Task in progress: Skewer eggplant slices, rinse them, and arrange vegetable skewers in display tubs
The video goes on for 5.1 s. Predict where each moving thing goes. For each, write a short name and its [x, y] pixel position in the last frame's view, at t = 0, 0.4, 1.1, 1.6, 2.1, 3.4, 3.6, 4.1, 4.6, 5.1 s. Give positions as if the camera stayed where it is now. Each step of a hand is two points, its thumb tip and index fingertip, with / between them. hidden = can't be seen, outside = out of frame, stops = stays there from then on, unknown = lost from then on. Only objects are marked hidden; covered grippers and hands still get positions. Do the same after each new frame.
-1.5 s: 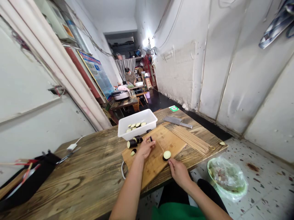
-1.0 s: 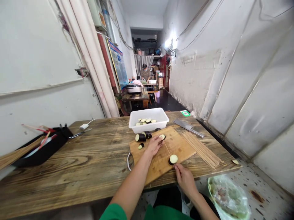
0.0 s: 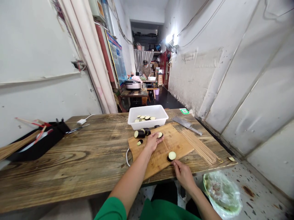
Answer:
bamboo skewer with eggplant: [171, 156] [172, 156] [172, 156] [172, 156] [172, 153] [174, 148] stops
small eggplant slice: [160, 135] [160, 134] [161, 135] [164, 137] [169, 143] [172, 142] stops
left hand: [159, 133]/[160, 133] [158, 133]/[159, 133] [161, 134]/[161, 133] [164, 136]/[163, 135] [170, 142]/[168, 141] [139, 138]/[137, 135] [139, 136]/[136, 132] [149, 134]/[146, 131] [156, 141]/[153, 137] [161, 137]/[158, 132]
right hand: [175, 163]/[170, 164] [175, 163]/[170, 165] [175, 163]/[170, 166] [175, 162]/[171, 166] [174, 158]/[170, 161] [175, 154]/[171, 154] stops

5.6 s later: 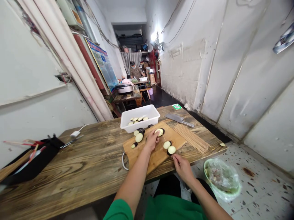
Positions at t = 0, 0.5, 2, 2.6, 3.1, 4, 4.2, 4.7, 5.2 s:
bamboo skewer with eggplant: [171, 150] [171, 153] [170, 152] [167, 151] [168, 151] [169, 146] [167, 143] [170, 143] [169, 143]
small eggplant slice: [167, 145] [166, 148] [166, 147] [163, 145] [164, 145] [166, 140] [163, 138] [166, 134] [167, 136]
oval eggplant slice: [159, 132] [158, 133] [161, 135] [160, 133] [161, 134] [164, 134] [160, 132] [165, 128] [162, 128]
left hand: [160, 131]/[159, 130] [157, 131]/[158, 130] [162, 134]/[162, 133] [157, 129]/[159, 130] [161, 131]/[160, 132] [162, 132]/[162, 129] [160, 131]/[159, 129] [171, 138]/[172, 138] [167, 134]/[168, 135]
right hand: [174, 157]/[170, 158] [173, 160]/[170, 161] [172, 158]/[168, 160] [169, 157]/[166, 160] [169, 157]/[166, 160] [170, 152]/[167, 153] [170, 154]/[167, 154] [171, 150]/[168, 152] [171, 151]/[169, 152]

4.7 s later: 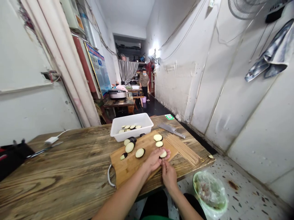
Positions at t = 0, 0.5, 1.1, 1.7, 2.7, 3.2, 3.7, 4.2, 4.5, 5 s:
small eggplant slice: [159, 144] [160, 146] [155, 151] [156, 150] [157, 149] [157, 149] [157, 149] [155, 151] stops
oval eggplant slice: [158, 137] [155, 138] [150, 142] [153, 143] [154, 143] [154, 143] [154, 143] [152, 144] [151, 145] [149, 146]
thick eggplant slice: hidden hidden hidden hidden hidden hidden hidden [131, 140] [143, 137] [144, 136]
purple-edged eggplant slice: hidden hidden hidden hidden hidden [133, 143] [137, 142] [139, 140] hidden hidden
left hand: [164, 149]/[164, 148] [160, 144]/[161, 145] [148, 138]/[149, 139] [151, 138]/[148, 136] [136, 144]/[129, 137] [128, 149]/[129, 143] [135, 146]/[136, 140] [136, 136]/[135, 137] [144, 137]/[142, 134] [142, 135]/[142, 135]

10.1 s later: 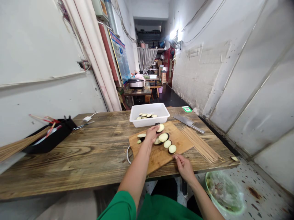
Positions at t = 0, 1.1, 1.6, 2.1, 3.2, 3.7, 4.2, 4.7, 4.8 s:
bamboo skewer with eggplant: [172, 149] [175, 146] [175, 147] [181, 145] [177, 149] [175, 149] [177, 148] [171, 117] [163, 111]
small eggplant slice: [168, 144] [171, 140] [172, 141] [177, 137] [173, 142] [171, 143] [173, 142] [166, 115] [160, 110]
oval eggplant slice: [164, 137] [169, 133] [170, 134] [176, 131] [171, 134] [167, 137] [169, 136] [161, 111] [156, 108]
thick eggplant slice: [160, 128] [166, 126] [166, 126] [175, 124] [166, 126] [163, 128] [165, 129] [156, 107] [153, 106]
left hand: [160, 126]/[159, 126] [168, 127]/[170, 129] [170, 129]/[170, 130] [183, 141]/[184, 143] [170, 129]/[171, 131] [160, 124]/[161, 125] [158, 124]/[160, 123] [145, 140]/[147, 136] [145, 142]/[148, 138]
right hand: [176, 156]/[171, 157] [177, 154]/[173, 155] [177, 154]/[174, 157] [181, 151]/[177, 153] [179, 154]/[175, 157] [178, 155]/[174, 159] [179, 154]/[175, 158] [174, 121]/[172, 124] [167, 114]/[165, 117]

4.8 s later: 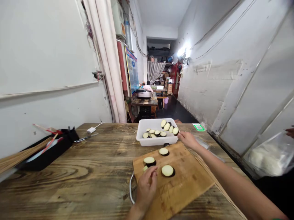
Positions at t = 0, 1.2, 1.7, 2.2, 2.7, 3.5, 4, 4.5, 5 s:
large eggplant slice: [168, 171] [169, 172] [175, 164] [173, 161] [173, 162] [173, 162] [174, 163] [175, 163] [178, 166]
thin bamboo skewer: hidden [215, 171] [204, 163] [182, 190] [181, 192] [181, 192] [180, 191] [180, 190] [181, 187]
left hand: [154, 173]/[157, 168] [168, 178]/[167, 166] [177, 169]/[174, 159] [168, 156]/[172, 156] [170, 158]/[171, 157] [170, 158]/[171, 158] [172, 159]/[173, 158] [173, 160]/[174, 158] [177, 162]/[177, 161]
right hand: [180, 135]/[177, 139] [225, 178]/[222, 179] [214, 181]/[207, 176] [188, 210]/[181, 197] [189, 212]/[181, 200] [189, 212]/[181, 199] [186, 210]/[179, 199] [186, 208]/[179, 196] [185, 201]/[178, 191]

